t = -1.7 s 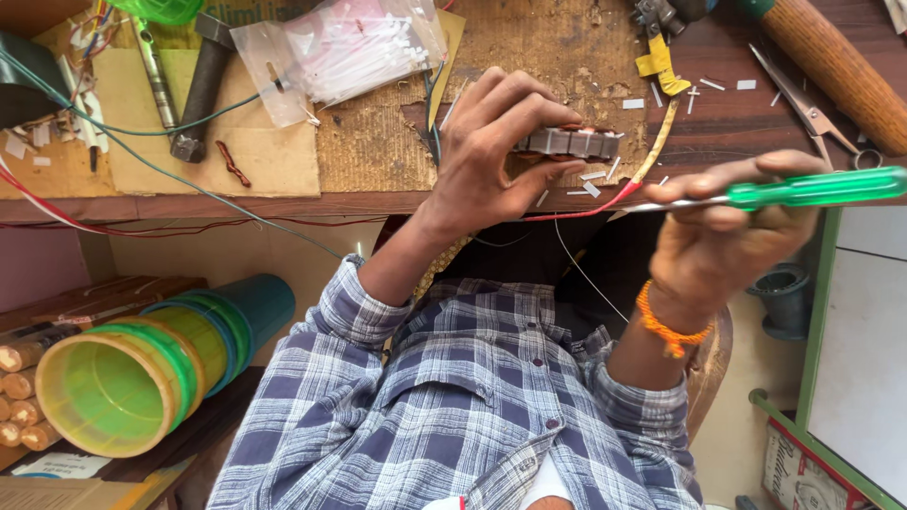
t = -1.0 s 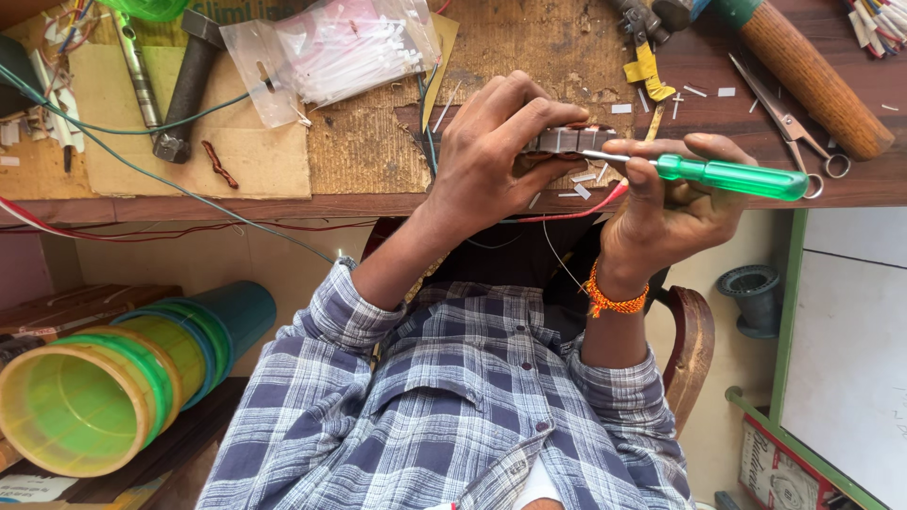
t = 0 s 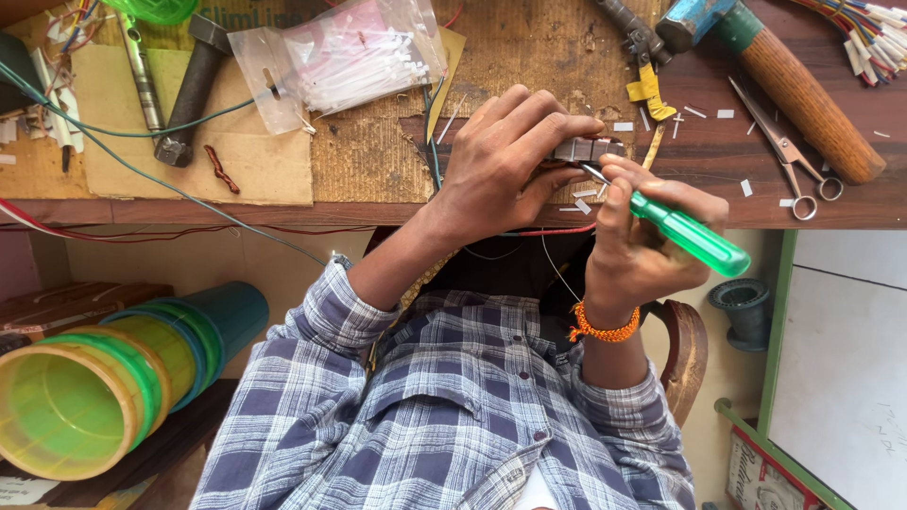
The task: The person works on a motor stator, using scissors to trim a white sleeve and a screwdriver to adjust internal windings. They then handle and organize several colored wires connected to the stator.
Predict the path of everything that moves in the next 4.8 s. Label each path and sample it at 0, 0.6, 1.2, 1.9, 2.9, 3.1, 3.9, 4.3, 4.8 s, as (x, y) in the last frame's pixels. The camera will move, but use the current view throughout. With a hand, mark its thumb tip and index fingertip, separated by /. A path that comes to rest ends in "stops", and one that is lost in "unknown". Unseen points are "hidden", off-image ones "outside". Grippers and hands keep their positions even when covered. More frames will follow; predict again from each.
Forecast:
motor stator with copper windings: (564, 150) (563, 156) (572, 162) (557, 197) (548, 191) (536, 177) (533, 173) (537, 161) (539, 169)
green-handled screwdriver: (666, 218) (698, 205) (724, 208) (706, 228) (716, 208) (691, 213) (643, 221) (642, 219) (635, 236)
left hand: (586, 177)/(594, 121) (603, 181)/(605, 121) (597, 195)/(606, 131) (583, 238)/(594, 188) (565, 228)/(567, 185) (546, 211)/(544, 157) (543, 204)/(568, 135) (556, 186)/(566, 133) (553, 195)/(566, 142)
right hand: (621, 175)/(661, 180) (654, 171)/(685, 172) (671, 185)/(714, 178) (649, 216)/(685, 201) (654, 204)/(686, 180) (649, 210)/(674, 184) (580, 193)/(615, 191) (590, 183)/(624, 184) (582, 197)/(615, 202)

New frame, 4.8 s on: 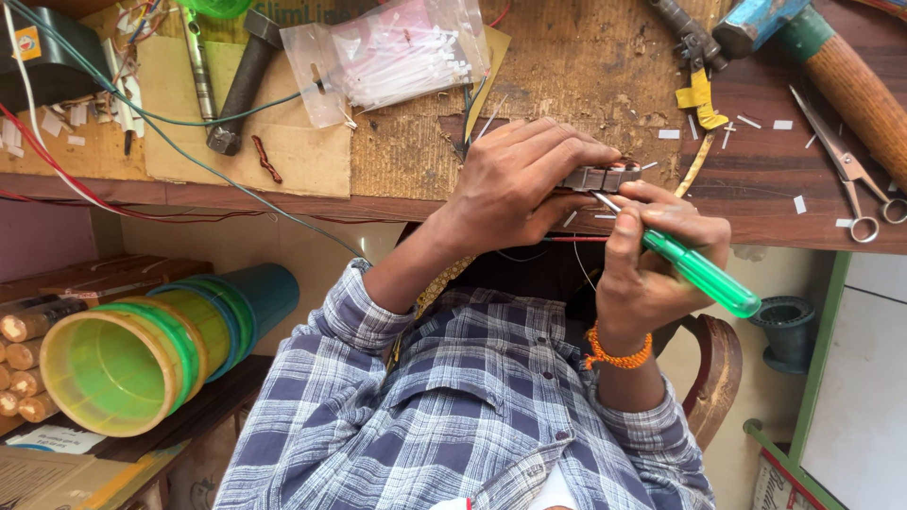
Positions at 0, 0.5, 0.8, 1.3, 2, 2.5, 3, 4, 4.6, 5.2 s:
motor stator with copper windings: (578, 177) (570, 200) (570, 201) (568, 202) (564, 181) (565, 180) (565, 177) (557, 181) (548, 193) (571, 171)
green-handled screwdriver: (675, 252) (707, 256) (697, 268) (685, 267) (714, 209) (701, 205) (693, 215) (648, 257) (680, 238) (768, 206)
left hand: (591, 204)/(608, 152) (588, 244)/(602, 150) (592, 247)/(609, 200) (589, 246)/(604, 209) (568, 208)/(584, 159) (577, 206)/(589, 146) (578, 202)/(596, 145) (563, 209)/(581, 159) (561, 233)/(585, 192) (567, 200)/(563, 142)
right hand: (621, 209)/(656, 215) (655, 232)/(690, 233) (635, 230)/(672, 237) (623, 218)/(653, 228) (685, 193)/(702, 184) (663, 193)/(682, 183) (638, 188)/(665, 184) (622, 217)/(648, 220) (624, 213)/(652, 210) (714, 185)/(724, 177)

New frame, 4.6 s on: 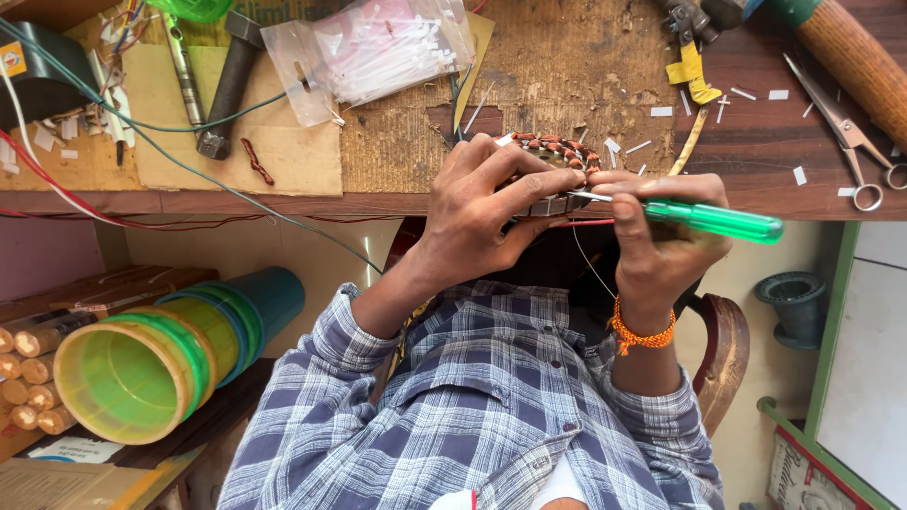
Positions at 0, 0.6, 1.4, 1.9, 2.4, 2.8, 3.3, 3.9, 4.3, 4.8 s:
motor stator with copper windings: (541, 176) (562, 151) (563, 146) (577, 145) (569, 170) (574, 188) (577, 184) (558, 168) (543, 127) (551, 133)
green-handled screwdriver: (677, 213) (764, 173) (699, 181) (690, 209) (735, 201) (708, 239) (691, 241) (682, 217) (724, 250) (733, 240)
left hand: (557, 216)/(578, 172) (561, 181)/(554, 122) (571, 178)/(582, 113) (588, 168)/(600, 106) (588, 212)/(606, 142) (583, 228)/(599, 183) (584, 227)/(601, 184) (575, 205)/(595, 161) (542, 150)/(564, 89) (556, 155)/(578, 91)
right hand: (619, 190)/(648, 186) (707, 154)/(718, 146) (628, 151)/(659, 151) (630, 170)/(664, 172) (670, 182)/(708, 167) (637, 215)/(667, 204) (630, 216)/(647, 207) (625, 201)/(635, 182) (674, 226)/(677, 209) (680, 222)/(698, 212)

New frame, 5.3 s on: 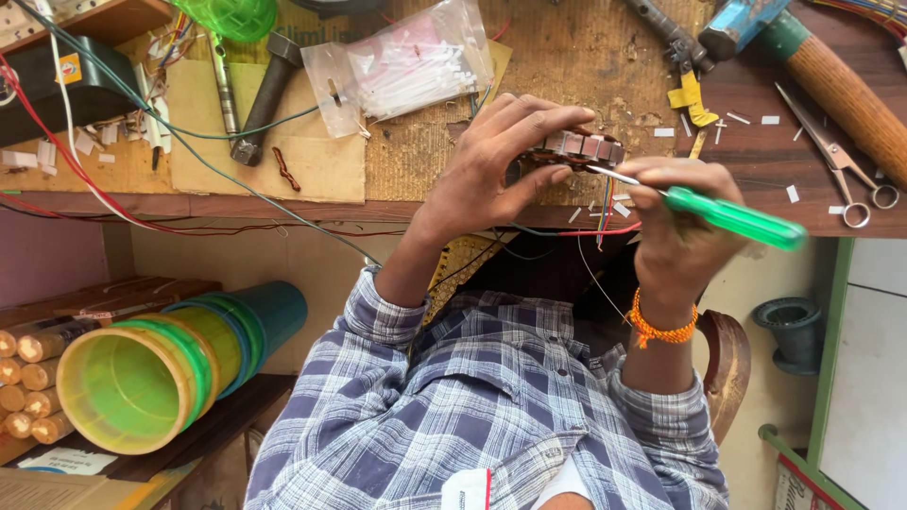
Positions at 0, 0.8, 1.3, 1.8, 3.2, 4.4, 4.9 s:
motor stator with copper windings: (570, 147) (564, 152) (562, 161) (564, 165) (564, 190) (556, 179) (554, 151)
green-handled screwdriver: (694, 203) (636, 223) (641, 231) (651, 235) (683, 210) (658, 187) (695, 189)
left hand: (571, 175)/(587, 107) (572, 171)/(590, 126) (570, 178)/(588, 135) (570, 182)/(586, 136) (587, 230)/(588, 181) (580, 214)/(585, 160) (562, 179)/(560, 127)
right hand: (636, 188)/(653, 181) (578, 180)/(599, 177) (584, 189)/(605, 184) (594, 194)/(615, 194) (608, 200)/(625, 195) (590, 179)/(603, 175) (645, 176)/(647, 173)

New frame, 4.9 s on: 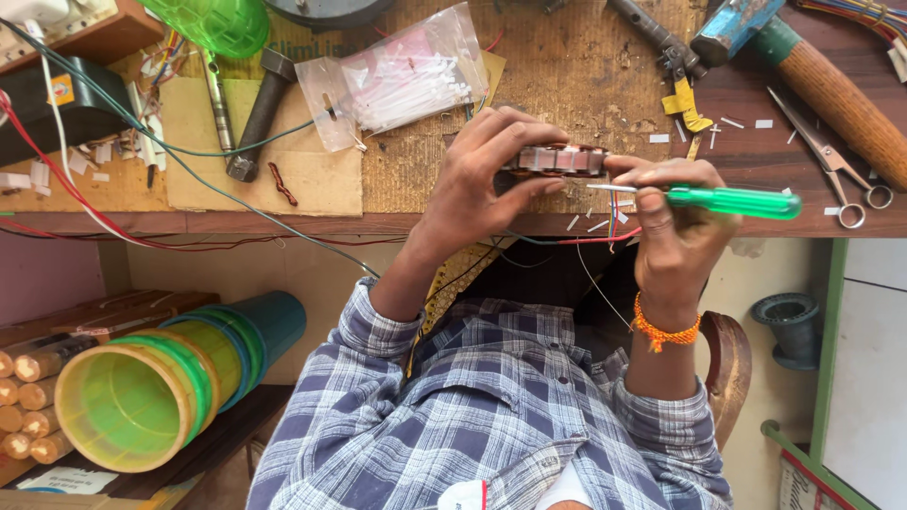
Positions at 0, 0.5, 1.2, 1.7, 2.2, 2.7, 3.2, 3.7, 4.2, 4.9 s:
motor stator with copper windings: (553, 162) (548, 164) (552, 160) (552, 168) (550, 198) (550, 200) (542, 195) (560, 181) (554, 195) (559, 190)
green-handled screwdriver: (694, 197) (677, 188) (648, 226) (631, 241) (696, 230) (672, 235) (671, 179) (716, 203) (681, 199) (673, 224)
left hand: (562, 189)/(559, 137) (556, 189)/(561, 136) (562, 182)/(572, 129) (559, 187)/(569, 137) (557, 222)/(570, 165) (563, 233)/(580, 192) (542, 222)/(561, 185) (556, 205)/(563, 154) (548, 227)/(563, 177) (565, 213)/(587, 157)
right hand: (645, 185)/(646, 181) (616, 174)/(623, 175) (591, 189)/(611, 184) (579, 203)/(598, 198) (646, 224)/(655, 209) (608, 218)/(620, 218) (612, 179)/(622, 180) (672, 198)/(668, 188) (635, 197)/(631, 189) (601, 207)/(615, 207)

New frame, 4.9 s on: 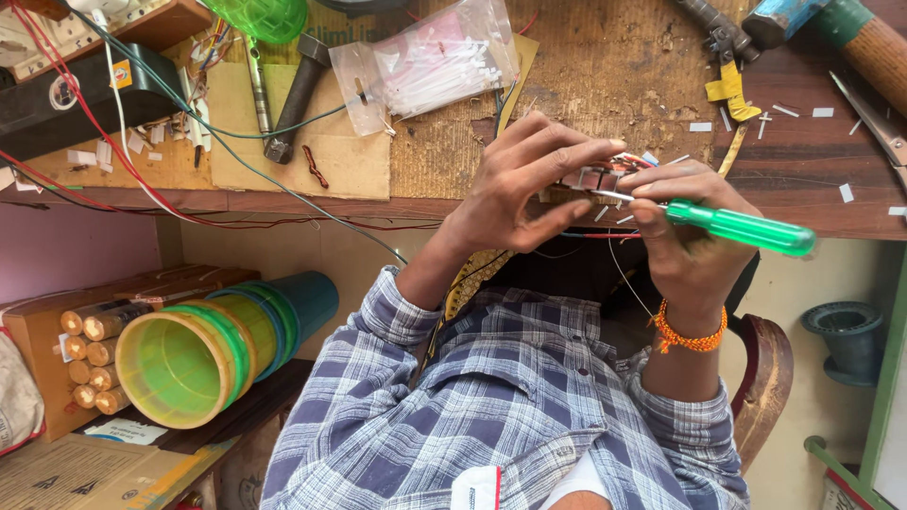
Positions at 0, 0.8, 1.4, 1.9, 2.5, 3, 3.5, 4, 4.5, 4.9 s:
motor stator with copper windings: (584, 178) (592, 178) (594, 183) (592, 194) (563, 169) (575, 171) (578, 173) (574, 170) (568, 168) (593, 148)
green-handled screwdriver: (703, 217) (703, 245) (703, 253) (721, 223) (729, 193) (703, 195) (665, 238) (661, 240) (665, 233) (715, 241)
left hand: (590, 202)/(614, 144) (611, 201)/(620, 155) (606, 206)/(620, 160) (610, 218)/(628, 175) (562, 190)/(568, 140) (582, 193)/(603, 143) (590, 194)/(604, 150) (584, 190)/(593, 147) (580, 186)/(581, 137) (590, 164)/(587, 113)
right hand: (627, 197)/(642, 197) (629, 209)/(648, 207) (639, 221)/(657, 216) (645, 196)/(663, 201) (665, 175)/(672, 177) (627, 181)/(641, 179) (602, 199)/(620, 193) (597, 198)/(615, 197) (617, 201)/(632, 195) (671, 235)/(675, 229)

